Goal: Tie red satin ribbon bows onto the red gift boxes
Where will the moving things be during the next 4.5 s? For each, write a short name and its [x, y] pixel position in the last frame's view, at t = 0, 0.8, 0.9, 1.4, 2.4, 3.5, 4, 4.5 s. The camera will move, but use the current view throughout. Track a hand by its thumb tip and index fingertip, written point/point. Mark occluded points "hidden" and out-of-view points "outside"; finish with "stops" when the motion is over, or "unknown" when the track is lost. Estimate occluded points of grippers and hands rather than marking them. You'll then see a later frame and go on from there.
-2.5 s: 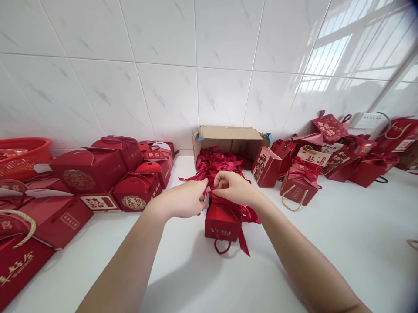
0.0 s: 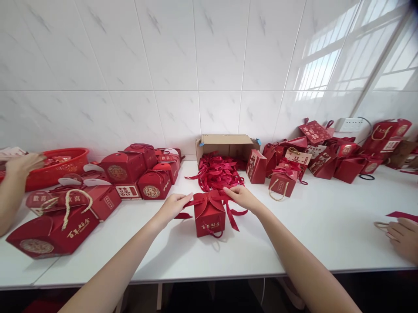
red gift box with red cord handle: [210, 216] [210, 217] [210, 217] [210, 217] [205, 220] [198, 229] stops
red satin ribbon: [208, 199] [206, 199] [207, 198] [206, 194] [206, 192] [204, 203] [204, 202] [192, 173]
left hand: [196, 191]/[186, 207] [186, 215]/[187, 205] [181, 204]/[185, 199] [181, 178]/[184, 181] [195, 148]/[199, 146] [184, 151]/[189, 149] [190, 150]/[193, 148] [197, 160]/[193, 153]
right hand: [222, 189]/[237, 198] [228, 195]/[226, 210] [231, 189]/[225, 200] [229, 172]/[228, 175] [222, 144]/[220, 145] [224, 140]/[222, 148] [213, 143]/[214, 148] [203, 160]/[195, 166]

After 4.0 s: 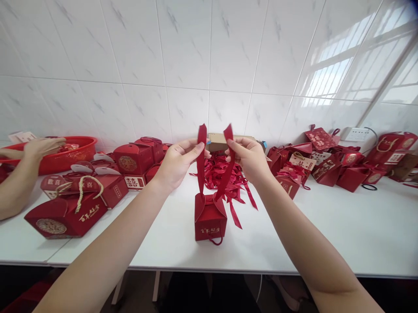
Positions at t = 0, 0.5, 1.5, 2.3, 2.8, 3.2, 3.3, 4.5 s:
red satin ribbon: [216, 194] [207, 166] [210, 205] [210, 205] [211, 206] [211, 207] [212, 206] [212, 201]
left hand: [207, 144]/[208, 143] [213, 154]/[208, 148] [157, 206]/[167, 201] [205, 206]/[195, 203] [206, 206]/[195, 206] [203, 210]/[188, 208] [204, 209]/[192, 202] [204, 201]/[197, 211]
right hand: [227, 140]/[228, 145] [219, 155]/[210, 160] [265, 198]/[264, 203] [216, 207]/[218, 191] [223, 197]/[223, 202] [227, 203]/[235, 212] [228, 201]/[234, 210] [213, 197]/[211, 201]

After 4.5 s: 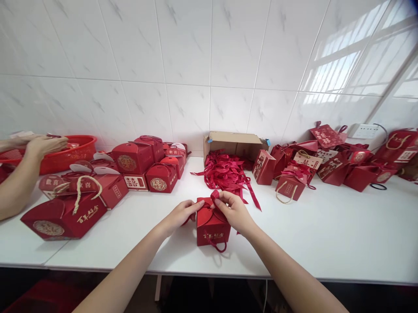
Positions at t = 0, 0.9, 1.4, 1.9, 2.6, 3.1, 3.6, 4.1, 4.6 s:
red gift box with red cord handle: [213, 224] [212, 224] [212, 227] [214, 228] [210, 231] [215, 234] stops
red satin ribbon: [214, 202] [214, 198] [210, 202] [212, 203] [215, 209] [217, 213] [212, 216] [213, 218] [214, 213]
left hand: [204, 202]/[198, 212] [215, 192]/[212, 193] [209, 203]/[206, 205] [210, 201]/[207, 200] [210, 206]/[210, 208] [212, 208]/[214, 212] [206, 205]/[210, 210] [211, 212]/[213, 212] [214, 201]/[214, 209]
right hand: [214, 198]/[212, 202] [212, 198]/[214, 210] [215, 200]/[214, 198] [212, 205]/[211, 212] [222, 208]/[214, 208] [228, 206]/[216, 193] [224, 214]/[208, 217] [222, 219]/[209, 224] [228, 212]/[213, 216]

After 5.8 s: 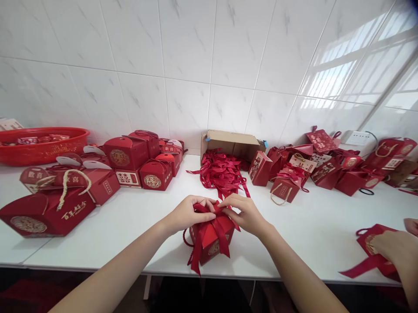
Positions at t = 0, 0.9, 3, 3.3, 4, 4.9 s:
red gift box with red cord handle: [212, 237] [212, 235] [282, 191] [285, 191] [294, 192] [294, 192]
red satin ribbon: [213, 215] [213, 217] [289, 182] [292, 182] [300, 182] [300, 182]
red satin ribbon: hidden hidden [230, 208] [230, 208] [230, 208] [219, 224]
red gift box with beige rope handle: [285, 187] [285, 187] [306, 187] [312, 190] [327, 198] [327, 198]
left hand: [217, 217]/[210, 217] [212, 217]/[208, 218] [194, 236]/[197, 237] [194, 233]/[195, 239] [191, 232]/[190, 234] [122, 194]/[103, 189]
right hand: [224, 208]/[218, 209] [232, 212]/[225, 213] [274, 189]/[298, 185] unknown

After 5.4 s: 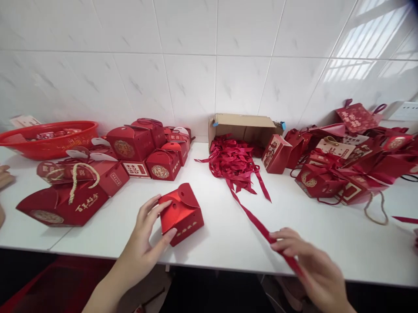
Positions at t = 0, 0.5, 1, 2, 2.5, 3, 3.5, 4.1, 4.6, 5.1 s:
small red gift box with petal flaps: [181, 215] [198, 224] [208, 231] [202, 241] [203, 237] [205, 241] [207, 236] stops
red satin ribbon: [265, 231] [253, 231] [240, 231] [224, 232] [227, 244] [222, 240] [214, 218] [206, 210] [208, 211] [208, 214]
left hand: [170, 226]/[171, 203] [190, 231]/[197, 200] [208, 224]/[217, 206] [189, 198]/[192, 191] [182, 216]/[177, 208] [182, 219]/[177, 208] [164, 208]/[162, 215] [174, 212]/[181, 200] [170, 206]/[169, 209] [154, 165]/[157, 163]

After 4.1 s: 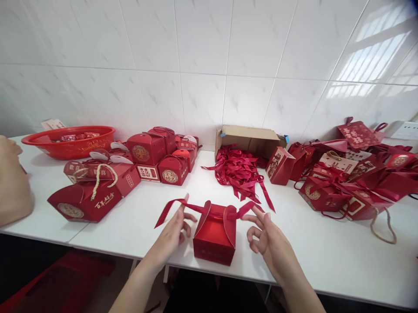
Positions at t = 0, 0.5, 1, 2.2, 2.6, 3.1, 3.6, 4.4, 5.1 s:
red satin ribbon: [214, 211] [217, 212] [220, 211] [218, 189] [233, 189] [219, 217] stops
left hand: [185, 212]/[191, 202] [181, 206]/[181, 209] [176, 167]/[178, 165] [224, 172]/[223, 180] [227, 189]/[229, 181] [153, 239]/[156, 225] [210, 217]/[207, 206] [217, 228]/[220, 211] [211, 210]/[203, 225]
right hand: [261, 213]/[251, 205] [273, 213]/[277, 214] [270, 180]/[272, 181] [235, 175]/[222, 182] [240, 180]/[230, 176] [293, 223]/[287, 222] [227, 228]/[225, 204] [227, 227]/[217, 212] [234, 217]/[245, 237]

